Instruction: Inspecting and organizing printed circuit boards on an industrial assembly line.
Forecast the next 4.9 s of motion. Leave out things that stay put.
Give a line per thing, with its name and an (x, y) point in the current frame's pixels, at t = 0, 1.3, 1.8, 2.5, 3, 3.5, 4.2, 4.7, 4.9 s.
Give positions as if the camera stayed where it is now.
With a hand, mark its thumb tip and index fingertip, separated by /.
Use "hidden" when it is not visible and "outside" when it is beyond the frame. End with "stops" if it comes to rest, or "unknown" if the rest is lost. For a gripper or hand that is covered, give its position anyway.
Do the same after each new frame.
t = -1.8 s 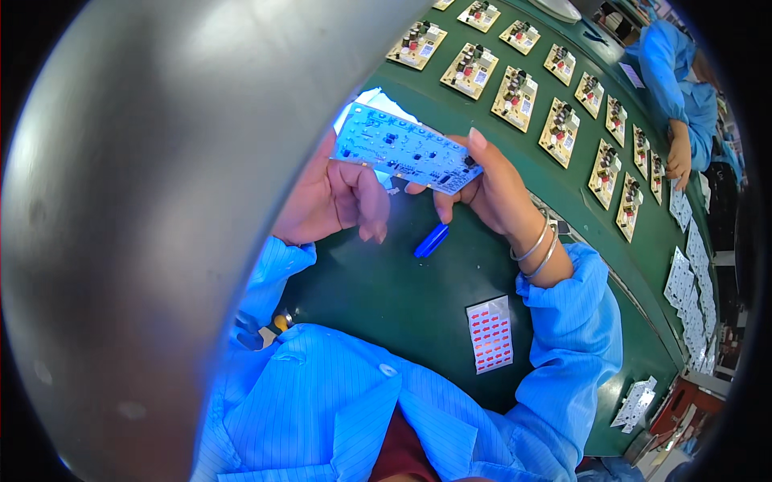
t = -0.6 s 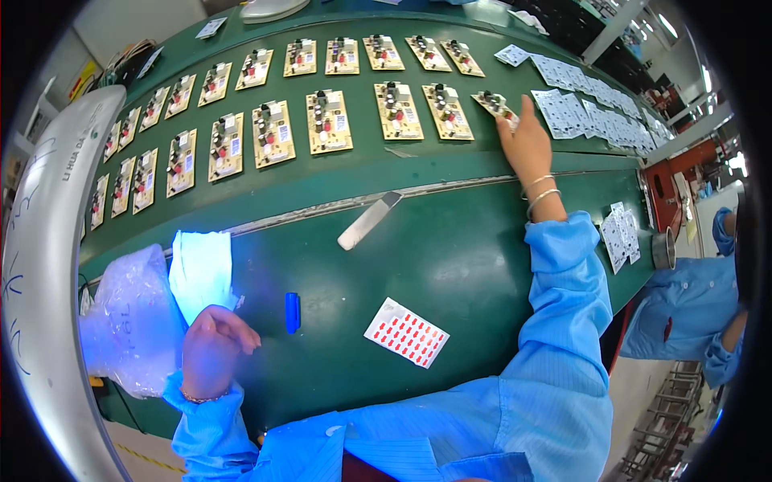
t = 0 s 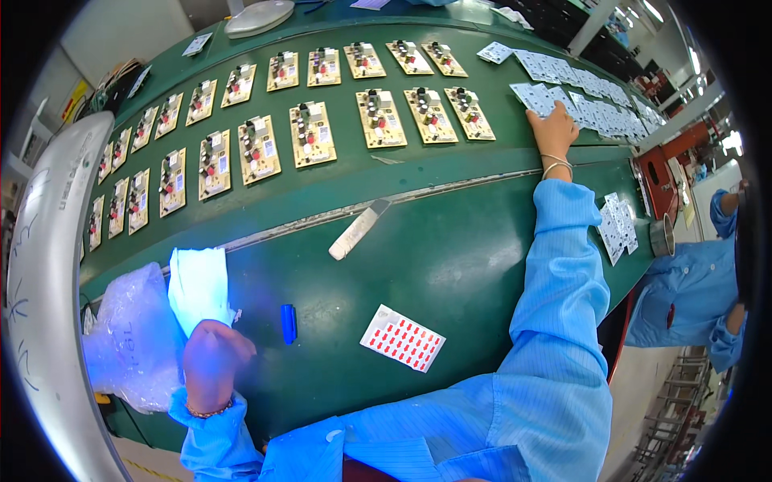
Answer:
circuit board with white underside: (534, 102) (171, 316) (179, 315) (189, 310) (183, 289) (184, 322) (200, 283) (233, 366) (268, 296)
left hand: (203, 336)/(227, 336) (199, 344)/(108, 339) (207, 349)/(119, 337) (202, 346)/(143, 312) (147, 317)/(181, 310) (155, 317)/(190, 312) (132, 357)/(188, 308) (161, 353)/(220, 328) (161, 342)/(221, 321)
right hand: (523, 110)/(550, 98) (229, 288)/(184, 211) (236, 282)/(191, 210) (245, 290)/(201, 204) (252, 304)/(200, 231) (279, 368)/(209, 326) (248, 279)/(214, 216) (280, 378)/(214, 331) (310, 306)/(263, 238)

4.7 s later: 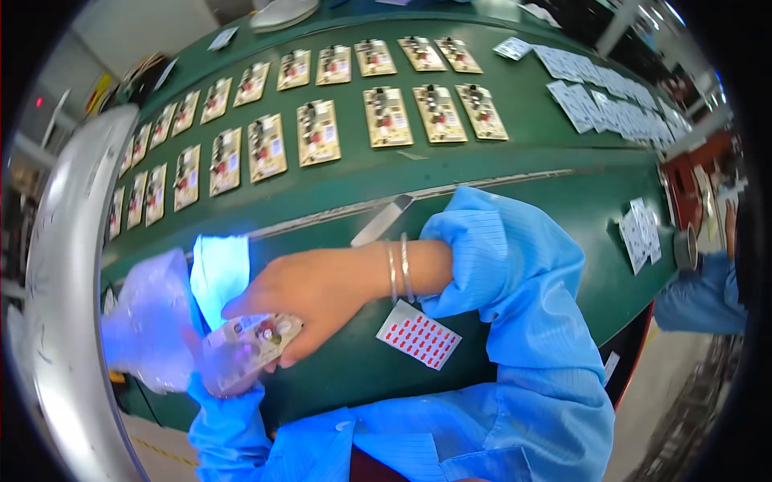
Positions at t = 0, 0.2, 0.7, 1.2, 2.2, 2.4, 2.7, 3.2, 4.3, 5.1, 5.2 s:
circuit board with white underside: (250, 346) (290, 280) (531, 111) (520, 118) stops
circuit board with white underside: (571, 106) (571, 106) (571, 106) (573, 105) (202, 305) (187, 311) (172, 326) (179, 319) (192, 306) (199, 314) (196, 318)
left hand: (181, 328)/(241, 308) (181, 317)/(243, 301) (205, 313)/(252, 310) (226, 315)/(261, 313) (249, 314)/(184, 278) (243, 319)/(156, 301) (235, 322)/(145, 314) (231, 324)/(143, 321) (190, 324)/(169, 285) (242, 320)/(160, 295) (244, 321)/(157, 303)
right hand: (294, 360)/(235, 310) (331, 293)/(290, 222) (523, 125)/(549, 100) (566, 118)/(594, 106) (273, 275)/(228, 238) (264, 278)/(219, 220) (272, 270)/(236, 200) (276, 261)/(238, 200) (283, 253)/(252, 197) (292, 266)/(259, 200) (290, 271)/(255, 204)

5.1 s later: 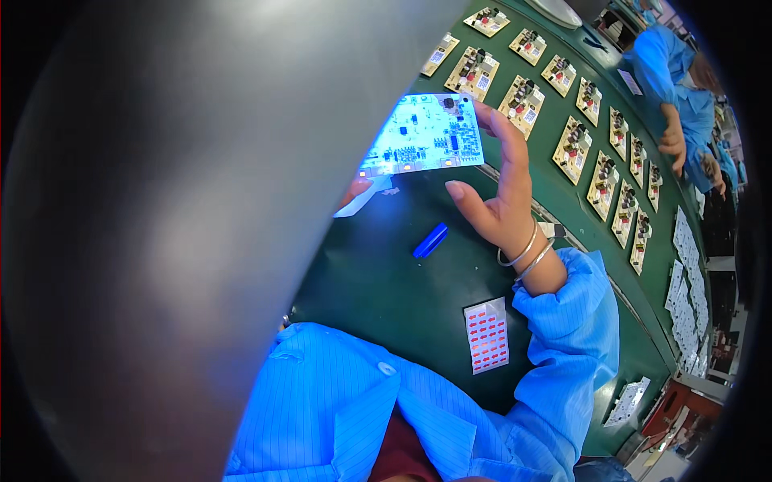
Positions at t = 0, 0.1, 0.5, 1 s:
circuit board with white underside: (408, 135) (408, 135) (412, 120) (429, 147)
left hand: (360, 184)/(295, 85) (359, 187)/(288, 88) (325, 123)/(356, 127) (301, 107)/(371, 149)

